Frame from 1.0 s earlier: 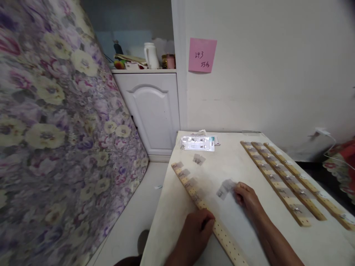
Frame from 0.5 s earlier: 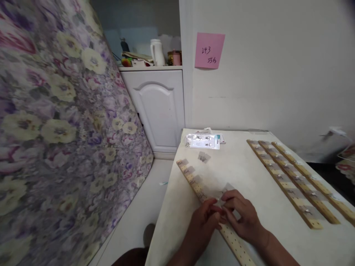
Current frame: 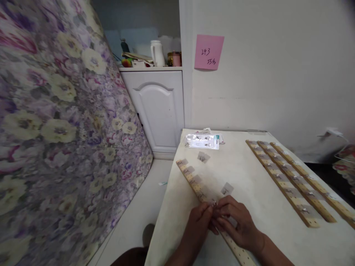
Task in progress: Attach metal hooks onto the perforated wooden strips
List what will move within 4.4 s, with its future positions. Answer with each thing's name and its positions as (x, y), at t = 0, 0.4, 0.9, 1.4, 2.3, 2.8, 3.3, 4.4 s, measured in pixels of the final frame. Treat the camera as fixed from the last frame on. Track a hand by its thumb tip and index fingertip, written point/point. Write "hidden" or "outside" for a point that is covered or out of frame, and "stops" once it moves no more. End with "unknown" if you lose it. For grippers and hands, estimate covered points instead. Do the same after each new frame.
perforated wooden strip: (210, 205) (210, 205) (210, 205) (210, 205) (216, 213) (215, 213) (215, 213) hidden
metal hook with clear adhesive pad: (214, 205) (220, 210) (220, 210) (220, 216) (212, 208) stops
left hand: (215, 206)/(220, 216) (219, 211)/(219, 222) (220, 214)/(222, 225) (217, 215)/(216, 228) (208, 217)/(208, 211) (208, 213)/(209, 211) (206, 213)/(209, 212) unknown
right hand: (221, 219)/(220, 219) (223, 198)/(220, 198) (221, 210)/(220, 203) (222, 209)/(223, 208) (216, 202)/(216, 201) (219, 201)/(217, 202) (219, 201)/(217, 201) (218, 201)/(215, 198)

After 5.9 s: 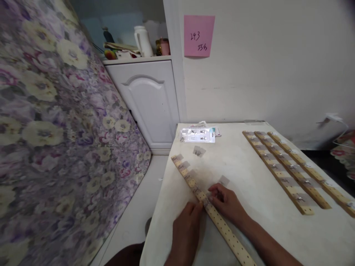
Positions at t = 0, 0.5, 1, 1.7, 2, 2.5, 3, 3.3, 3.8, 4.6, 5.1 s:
metal hook with clear adhesive pad: (223, 181) (223, 181) (223, 180) (232, 188) (226, 205) (220, 217) stops
left hand: (201, 211)/(204, 209) (197, 210)/(203, 206) (197, 205)/(200, 201) (196, 224)/(198, 217) (208, 237)/(211, 230) (215, 245)/(219, 225) (216, 246)/(221, 226) stops
right hand: (212, 197)/(209, 192) (219, 193)/(216, 192) (226, 183)/(225, 176) (236, 189)/(233, 181) (235, 207)/(229, 197) (228, 218)/(220, 208) (229, 219)/(220, 209) (229, 220)/(221, 211) stops

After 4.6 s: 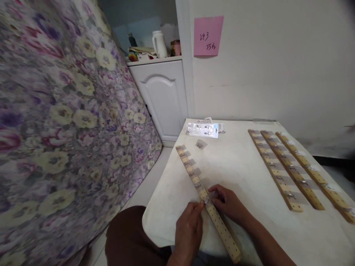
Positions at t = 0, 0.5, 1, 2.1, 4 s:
perforated wooden strip: (205, 199) (205, 198) (204, 198) (204, 197) (203, 192)
metal hook with clear adhesive pad: (200, 143) (200, 143) (200, 143) (200, 143) (219, 168)
metal hook with clear adhesive pad: (202, 145) (202, 145) (202, 145) (202, 145) (214, 163)
right hand: (215, 200)/(210, 194) (215, 200)/(210, 194) (215, 200)/(210, 194) (211, 200)/(209, 192) (220, 159)/(223, 164)

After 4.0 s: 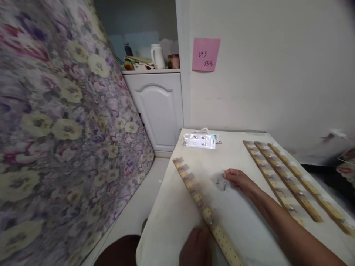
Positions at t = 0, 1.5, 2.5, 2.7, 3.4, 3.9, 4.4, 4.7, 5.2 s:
perforated wooden strip: (203, 208) (212, 216) stops
metal hook with clear adhesive pad: (223, 183) (228, 244) (228, 242) stops
metal hook with clear adhesive pad: (217, 178) (236, 198) stops
left hand: (205, 242)/(210, 232) (220, 257)/(225, 246) (219, 262)/(227, 245) (219, 262)/(226, 244) (219, 263)/(226, 245) (219, 264)/(226, 247) (218, 265)/(226, 247) stops
right hand: (223, 173)/(226, 178) (232, 236)/(231, 237) stops

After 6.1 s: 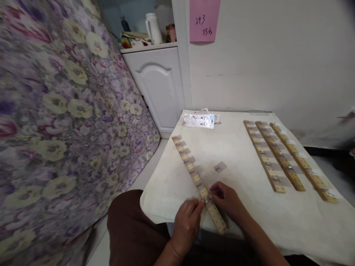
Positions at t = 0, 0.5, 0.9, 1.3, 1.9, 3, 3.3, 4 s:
metal hook with clear adhesive pad: (220, 167) (220, 167) (220, 167) (219, 167) (221, 168) (219, 222) stops
left hand: (198, 211)/(206, 201) (198, 211)/(205, 202) (195, 211)/(202, 203) (195, 211)/(202, 203) (196, 211)/(203, 203) (209, 230)/(213, 224) (207, 230)/(213, 220) (205, 231)/(215, 220)
right hand: (211, 196)/(212, 193) (212, 196)/(211, 192) (228, 169)/(228, 166) (223, 167)/(225, 165) (227, 171)/(226, 173) (224, 212)/(223, 215) stops

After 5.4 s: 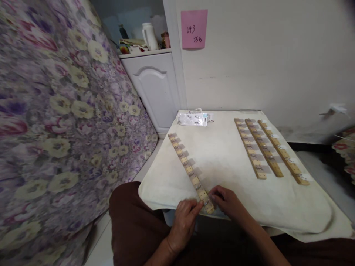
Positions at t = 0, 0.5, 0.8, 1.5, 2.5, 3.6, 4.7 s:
perforated wooden strip: (190, 171) (190, 171) (189, 171) (189, 171) (187, 169) (185, 171) (182, 171)
metal hook with clear adhesive pad: (207, 202) (207, 202) (205, 205) (204, 204) (197, 214) stops
left hand: (194, 212)/(204, 202) (197, 213)/(204, 203) (198, 213)/(204, 204) (197, 211)/(203, 204) (190, 213)/(198, 206) (185, 219)/(192, 212) (184, 219)/(192, 211)
right hand: (213, 197)/(211, 199) (213, 197)/(211, 198) (213, 196)/(211, 196) (209, 198)/(210, 193) (213, 214)/(214, 209) (212, 221)/(212, 215) (203, 213)/(201, 212)

